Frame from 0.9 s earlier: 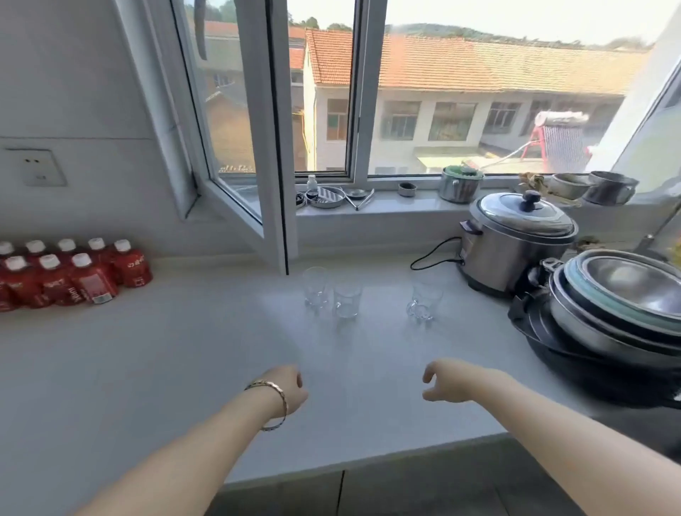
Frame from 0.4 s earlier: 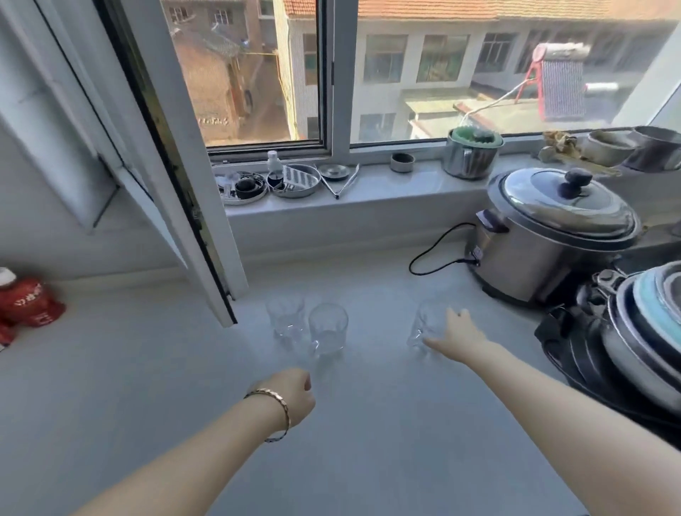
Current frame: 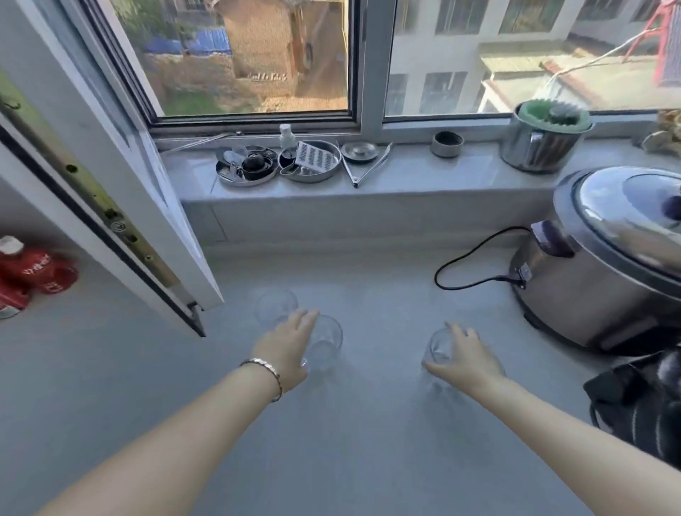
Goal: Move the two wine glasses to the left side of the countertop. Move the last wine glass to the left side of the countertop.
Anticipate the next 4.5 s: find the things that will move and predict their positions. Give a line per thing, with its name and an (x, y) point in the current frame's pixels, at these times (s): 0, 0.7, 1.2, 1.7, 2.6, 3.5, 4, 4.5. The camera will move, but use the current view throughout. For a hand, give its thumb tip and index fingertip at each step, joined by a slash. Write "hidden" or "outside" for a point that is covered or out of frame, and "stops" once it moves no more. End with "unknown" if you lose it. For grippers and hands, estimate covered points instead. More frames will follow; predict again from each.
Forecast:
clear glass with handle: (321, 342) (277, 429) outside hidden hidden hidden hidden hidden
clear glass with handle: (447, 353) (370, 377) outside hidden hidden hidden hidden hidden
left hand: (310, 358)/(316, 304) (296, 443)/(278, 383) outside unknown
right hand: (425, 359)/(446, 322) (358, 404)/(350, 337) outside unknown

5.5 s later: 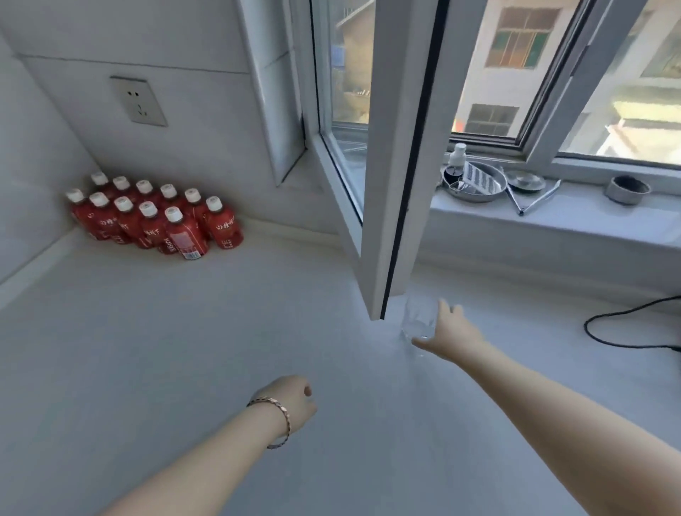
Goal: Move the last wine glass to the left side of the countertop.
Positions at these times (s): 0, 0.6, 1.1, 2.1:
clear glass with handle: (421, 320) (384, 394) outside hidden
left hand: (312, 398)/(314, 398) (253, 502)/(248, 490) outside unknown
right hand: (411, 336)/(438, 303) (378, 413)/(366, 348) outside unknown

